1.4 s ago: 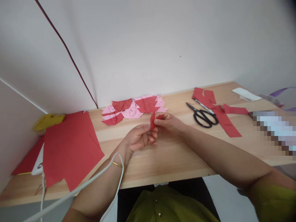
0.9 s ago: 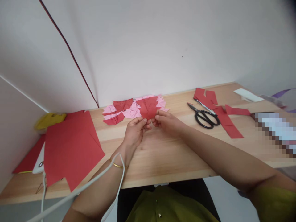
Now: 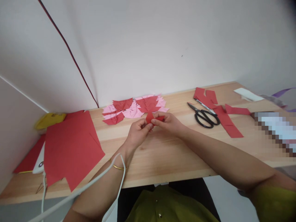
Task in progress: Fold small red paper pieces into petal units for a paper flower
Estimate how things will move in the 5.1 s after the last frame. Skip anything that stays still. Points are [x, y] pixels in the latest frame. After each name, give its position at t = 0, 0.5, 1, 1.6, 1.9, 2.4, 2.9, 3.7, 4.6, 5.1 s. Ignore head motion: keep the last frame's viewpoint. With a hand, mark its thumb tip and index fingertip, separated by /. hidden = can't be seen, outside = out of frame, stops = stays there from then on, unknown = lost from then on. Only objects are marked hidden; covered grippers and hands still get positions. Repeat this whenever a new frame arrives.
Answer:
left hand: [154, 124]/[152, 128] [152, 123]/[149, 127] [150, 121]/[146, 125] [149, 121]/[146, 125] [153, 128]/[151, 133] [150, 123]/[147, 127] [150, 123]/[147, 123] [151, 126]/[150, 127] stops
right hand: [152, 121]/[152, 123] [152, 123]/[152, 118] [158, 109]/[153, 109] [155, 113]/[153, 110] [151, 126]/[153, 124] [156, 120]/[153, 111] [155, 126]/[152, 125] [155, 124]/[154, 123] [154, 124]/[154, 122] [153, 123]/[155, 119]

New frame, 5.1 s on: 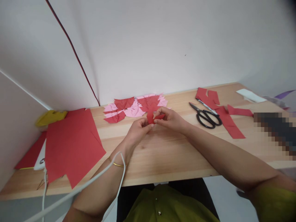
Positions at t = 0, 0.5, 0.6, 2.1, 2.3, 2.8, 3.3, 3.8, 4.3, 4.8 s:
small folded red paper piece: [152, 118] [152, 117] [152, 117] [158, 120] [158, 120] [158, 125] [156, 120] [156, 118] stops
left hand: [155, 126]/[152, 126] [153, 123]/[149, 127] [153, 123]/[150, 127] [154, 125]/[152, 128] [153, 124]/[153, 126] [150, 124]/[152, 123] [151, 121]/[149, 123] [154, 123]/[153, 125] stops
right hand: [155, 122]/[157, 118] [155, 120]/[156, 116] [155, 120]/[155, 116] [155, 123]/[153, 120] [155, 120]/[154, 118] [155, 123]/[155, 122] [156, 120]/[152, 116] [154, 121]/[153, 124] [153, 121]/[156, 125] [154, 118]/[158, 123]

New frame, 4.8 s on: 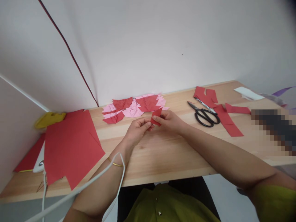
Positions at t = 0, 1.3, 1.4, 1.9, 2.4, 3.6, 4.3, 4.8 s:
small folded red paper piece: [156, 116] [155, 117] [155, 117] [155, 117] [154, 117] [155, 124] [151, 117] [150, 118]
right hand: [153, 118]/[156, 123] [151, 121]/[154, 123] [152, 121]/[154, 124] [152, 120]/[153, 124] [150, 123]/[150, 124] [156, 126]/[151, 120] [152, 123]/[151, 121] [152, 122]/[151, 123]

